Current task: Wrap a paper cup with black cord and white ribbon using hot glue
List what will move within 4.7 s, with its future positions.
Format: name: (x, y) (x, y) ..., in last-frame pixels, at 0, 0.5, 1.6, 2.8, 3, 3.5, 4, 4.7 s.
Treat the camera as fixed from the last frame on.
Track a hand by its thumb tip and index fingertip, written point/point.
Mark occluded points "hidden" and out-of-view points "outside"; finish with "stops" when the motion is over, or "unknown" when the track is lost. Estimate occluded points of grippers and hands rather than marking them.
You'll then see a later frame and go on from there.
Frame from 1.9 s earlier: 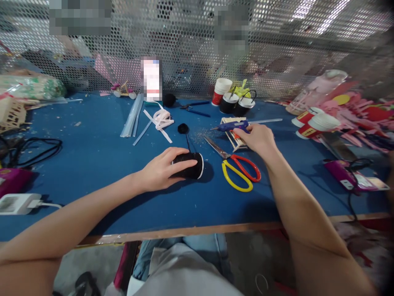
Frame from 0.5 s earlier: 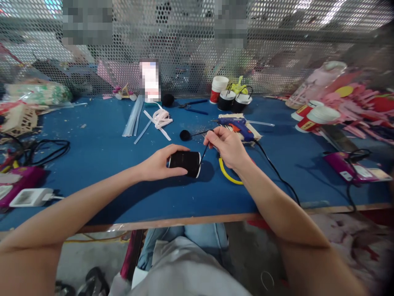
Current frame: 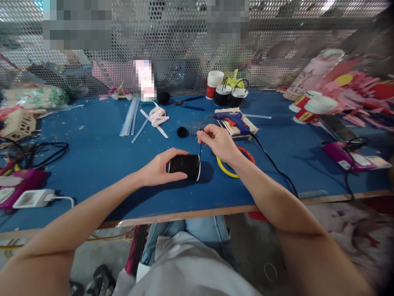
paper cup wrapped in black cord: (185, 167) (184, 167) (183, 168) (181, 162) (180, 161) (181, 161) (178, 154) (178, 154)
blue hot glue gun: (235, 120) (235, 120) (235, 120) (235, 120) (228, 115) (230, 107) (213, 119) (210, 142)
left hand: (187, 176)/(189, 155) (186, 181)/(190, 156) (186, 178)/(185, 158) (180, 174)/(188, 152) (181, 173)/(187, 150) (183, 171)/(190, 149) (180, 163)/(187, 144) (180, 163)/(185, 143)
right hand: (196, 132)/(202, 140) (192, 141)/(198, 148) (184, 151)/(194, 153) (227, 115)/(227, 117) (237, 125)/(239, 125) (235, 123)/(239, 118) (219, 137)/(219, 138) (216, 153)/(216, 155)

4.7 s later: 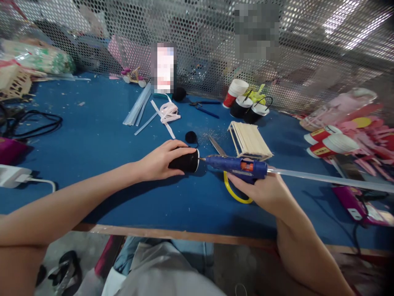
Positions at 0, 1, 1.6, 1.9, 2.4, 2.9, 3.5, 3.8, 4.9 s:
right hand: (230, 173)/(228, 174) (233, 177)/(229, 180) (236, 176)/(231, 180) (236, 175)/(230, 181) (236, 175)/(230, 181) (235, 172)/(231, 174) (237, 171)/(232, 171) (239, 171)/(234, 175) (241, 175)/(233, 178)

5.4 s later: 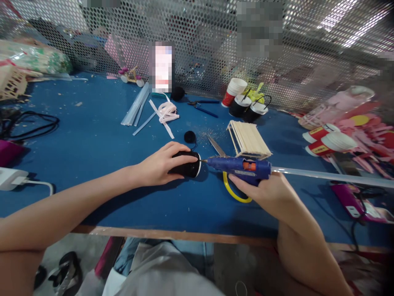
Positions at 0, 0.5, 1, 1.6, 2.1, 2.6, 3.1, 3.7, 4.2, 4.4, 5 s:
paper cup wrapped in black cord: (185, 164) (184, 162) (182, 159) (184, 163) (188, 172) (189, 174) (187, 174) (189, 177) (191, 174) stops
blue hot glue gun: (242, 167) (239, 172) (244, 163) (250, 131) (260, 139) stops
left hand: (184, 175)/(196, 160) (184, 173)/(195, 156) (185, 171)/(193, 149) (184, 174)/(194, 154) (186, 185)/(200, 167) (187, 188)/(202, 167) (189, 189)/(199, 163) (188, 192)/(201, 166) (188, 187)/(202, 165) (189, 187)/(198, 154) (190, 180)/(195, 155)
right hand: (238, 173)/(232, 175) (241, 181)/(228, 183) (232, 173)/(234, 173) (251, 133)/(256, 142) (201, 146)/(191, 164) (200, 156)/(198, 160) (209, 152)/(211, 153) (205, 155)/(208, 159) (204, 154)/(204, 158) stops

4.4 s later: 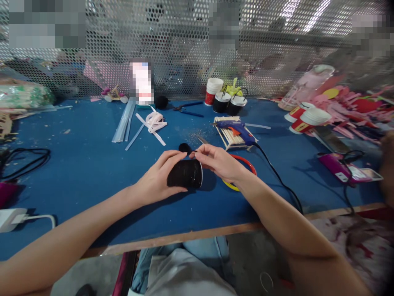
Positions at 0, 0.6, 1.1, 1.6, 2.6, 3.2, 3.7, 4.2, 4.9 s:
paper cup wrapped in black cord: (185, 174) (186, 173) (191, 187) (190, 185) (183, 170) (176, 164) stops
blue hot glue gun: (240, 131) (240, 131) (240, 131) (240, 131) (234, 119) (226, 154) (225, 159) (225, 160) (224, 168)
left hand: (187, 188)/(189, 156) (186, 181)/(187, 157) (189, 202)/(201, 171) (186, 196)/(196, 172) (178, 180)/(189, 164) (172, 173)/(182, 157) stops
right hand: (194, 154)/(198, 157) (194, 156)/(196, 157) (190, 163)/(191, 163) (214, 136)/(210, 142) (231, 137)/(235, 135) (217, 165)/(229, 172) (218, 166)/(219, 169) (223, 168)/(219, 171) (221, 170)/(222, 178)

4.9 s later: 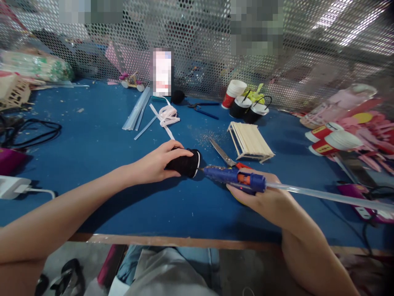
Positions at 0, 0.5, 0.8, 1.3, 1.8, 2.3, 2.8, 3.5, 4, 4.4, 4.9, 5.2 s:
blue hot glue gun: (238, 178) (239, 170) (238, 166) (240, 168) (239, 176) (241, 167) (235, 161) (241, 170) (241, 168) (237, 161) (234, 158) (258, 134)
right hand: (234, 180)/(233, 188) (235, 175)/(231, 176) (232, 172)/(231, 177) (235, 174)/(231, 179) (235, 179)/(230, 185) (234, 176)/(231, 180) (226, 170)/(239, 180) (234, 179)/(232, 182) (234, 177)/(232, 181) (226, 172)/(239, 182) (226, 169)/(233, 176) (251, 145)/(253, 145)

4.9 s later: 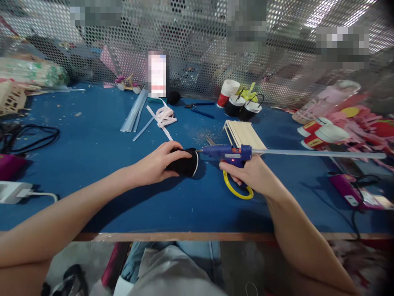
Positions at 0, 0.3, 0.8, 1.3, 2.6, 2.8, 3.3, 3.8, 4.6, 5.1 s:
paper cup wrapped in black cord: (183, 163) (182, 162) (183, 163) (192, 172) (196, 182) (192, 180) (191, 183) (193, 182) (196, 178) (194, 175)
blue hot glue gun: (229, 154) (250, 130) (244, 130) (254, 138) stops
small ball of black cord: (192, 150) (192, 150) (192, 150) (192, 150) (192, 150) (203, 155) (209, 154) (206, 158) (202, 159) hidden
left hand: (178, 172)/(190, 157) (177, 172)/(190, 156) (178, 172)/(190, 156) (185, 181)/(200, 171) (186, 190)/(205, 180) (189, 194)/(200, 166) (190, 197)/(197, 170) (189, 198)/(199, 168) (191, 195)/(201, 166) (194, 191)/(198, 160)
right hand: (222, 165)/(229, 171) (244, 141)/(247, 142) (246, 135)/(252, 139) (209, 145)/(202, 163) (197, 164)/(195, 165) (208, 153)/(209, 158) (214, 146)/(216, 153) (208, 151)/(211, 158) (204, 155)/(206, 162) (202, 155)/(207, 162)

